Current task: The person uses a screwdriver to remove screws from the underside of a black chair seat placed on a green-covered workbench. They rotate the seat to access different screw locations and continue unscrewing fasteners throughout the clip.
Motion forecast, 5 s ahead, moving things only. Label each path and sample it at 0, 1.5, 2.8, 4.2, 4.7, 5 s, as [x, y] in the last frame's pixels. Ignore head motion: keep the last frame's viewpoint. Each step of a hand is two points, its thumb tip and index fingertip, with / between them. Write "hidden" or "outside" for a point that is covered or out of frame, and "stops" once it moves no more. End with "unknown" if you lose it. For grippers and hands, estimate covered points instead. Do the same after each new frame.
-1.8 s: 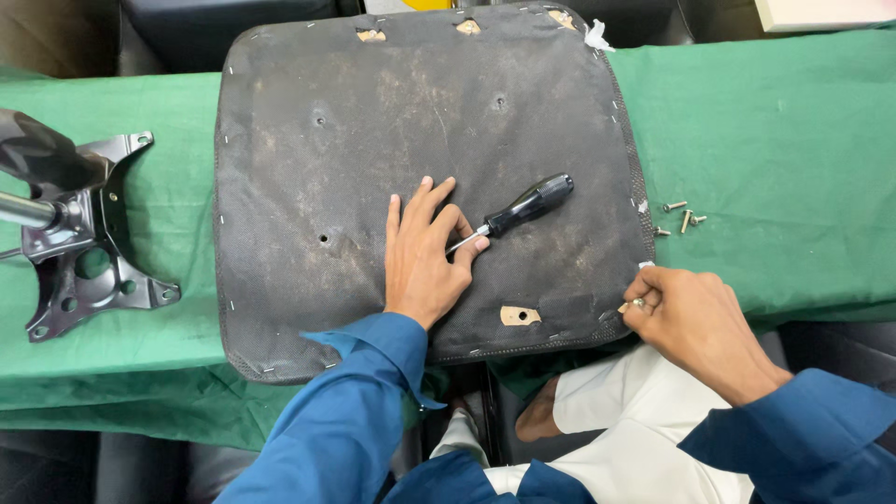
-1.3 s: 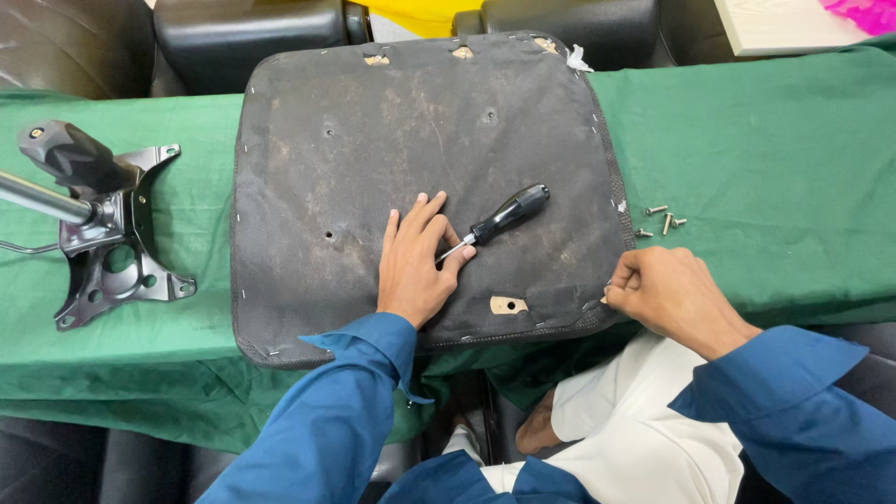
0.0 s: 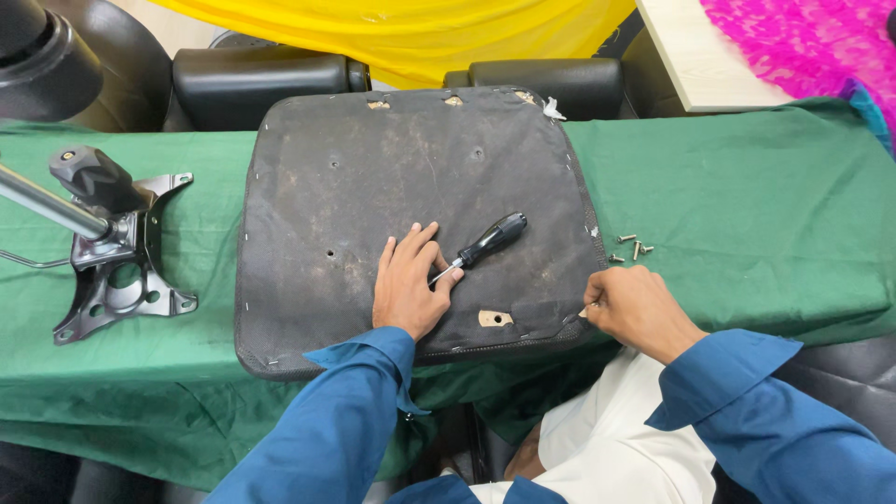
black-handled screwdriver: [482, 245] [482, 245] [479, 249] [493, 252] [518, 248] [549, 254]
left hand: [458, 274]/[441, 272] [458, 274]/[441, 270] [454, 278]/[439, 274] [471, 273]/[457, 272] [476, 277]/[470, 269] [423, 272]/[414, 251]
right hand: [595, 311]/[594, 305] [582, 304]/[596, 303] [588, 310]/[589, 305] [531, 216]/[541, 211] [528, 232]/[556, 204] [568, 224]/[600, 206]

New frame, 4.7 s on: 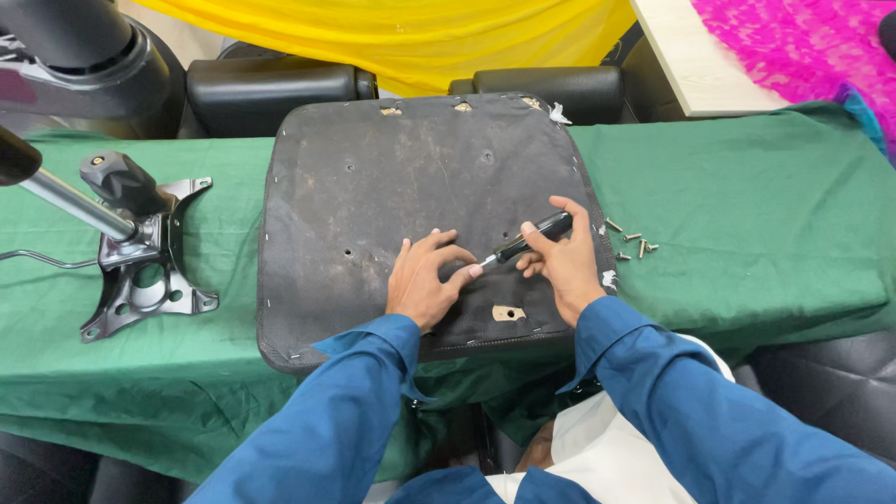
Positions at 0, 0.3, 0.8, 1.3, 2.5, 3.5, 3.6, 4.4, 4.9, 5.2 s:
black-handled screwdriver: [518, 244] [549, 248] [472, 257] [420, 278] [401, 289] [390, 288] [394, 284] [408, 283] [409, 279] [397, 282]
left hand: [478, 271]/[472, 265] [426, 268]/[417, 248] [399, 304]/[392, 270] [405, 311]/[388, 268] stops
right hand: [528, 227]/[554, 199] [566, 218]/[596, 201] [463, 248]/[502, 193] [403, 292]/[416, 239] [376, 311]/[378, 253] [384, 272]/[368, 234] [397, 267]/[379, 236] [411, 253]/[399, 236] [424, 240]/[403, 224] [399, 250]/[385, 227]

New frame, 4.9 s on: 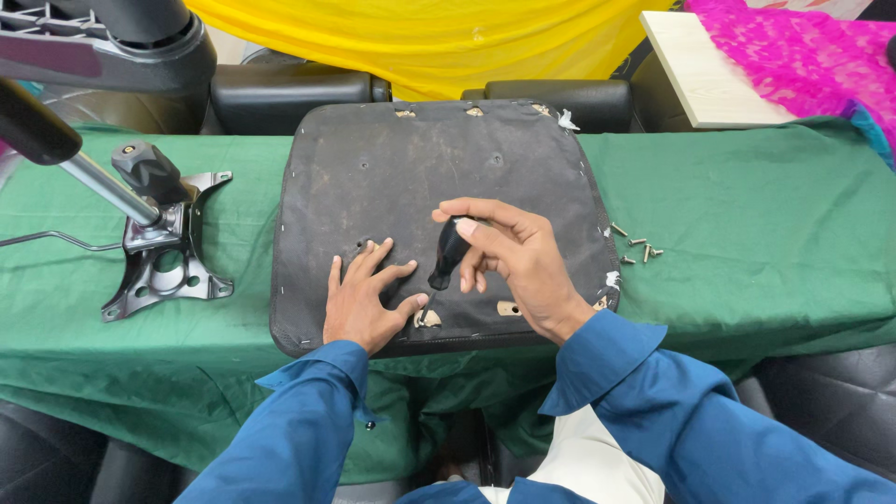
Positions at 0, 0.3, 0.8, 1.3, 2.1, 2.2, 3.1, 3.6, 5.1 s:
right hand: [463, 226]/[442, 213] [439, 234]/[426, 214] [437, 231]/[431, 212] [449, 229]/[443, 208] [440, 234]/[431, 211] [448, 236]/[436, 209] [458, 214]/[436, 213] [459, 216]/[440, 207] [461, 225]/[446, 207]

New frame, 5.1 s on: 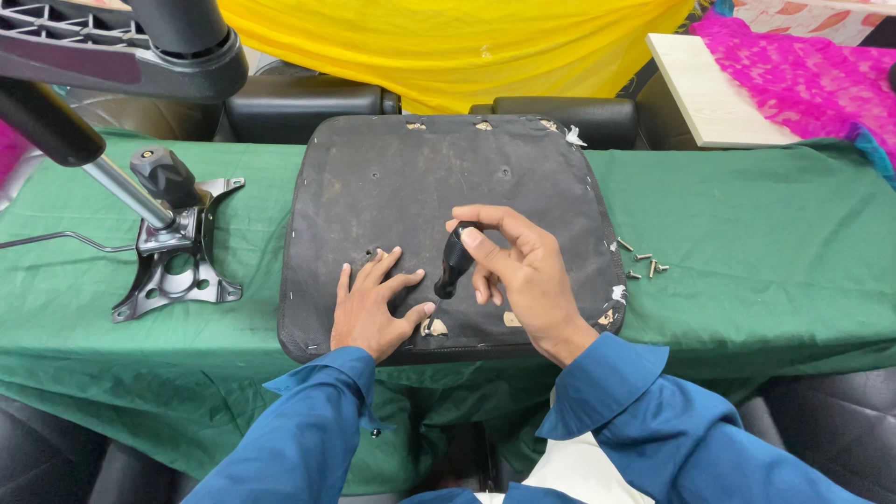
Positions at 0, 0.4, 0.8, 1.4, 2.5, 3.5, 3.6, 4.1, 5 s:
right hand: [473, 236]/[458, 218] [456, 247]/[452, 225] [475, 237]/[454, 222] [472, 244]/[448, 224] [465, 249]/[453, 228] [460, 255]/[446, 232] [453, 254]/[444, 230] [477, 247]/[454, 226] [457, 246]/[457, 227]

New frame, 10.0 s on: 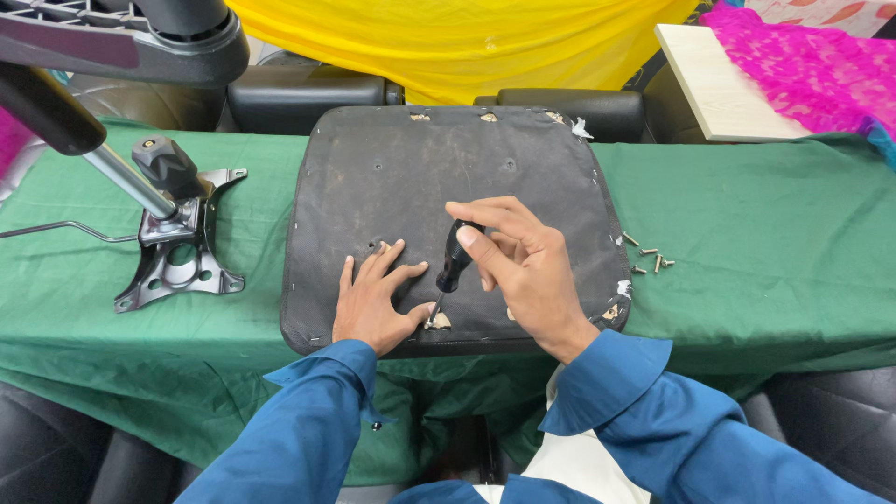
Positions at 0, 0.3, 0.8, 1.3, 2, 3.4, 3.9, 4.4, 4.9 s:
right hand: [466, 240]/[453, 216] [460, 244]/[451, 219] [478, 238]/[458, 210] [466, 237]/[459, 206] [474, 236]/[456, 214] [479, 235]/[469, 206] stops

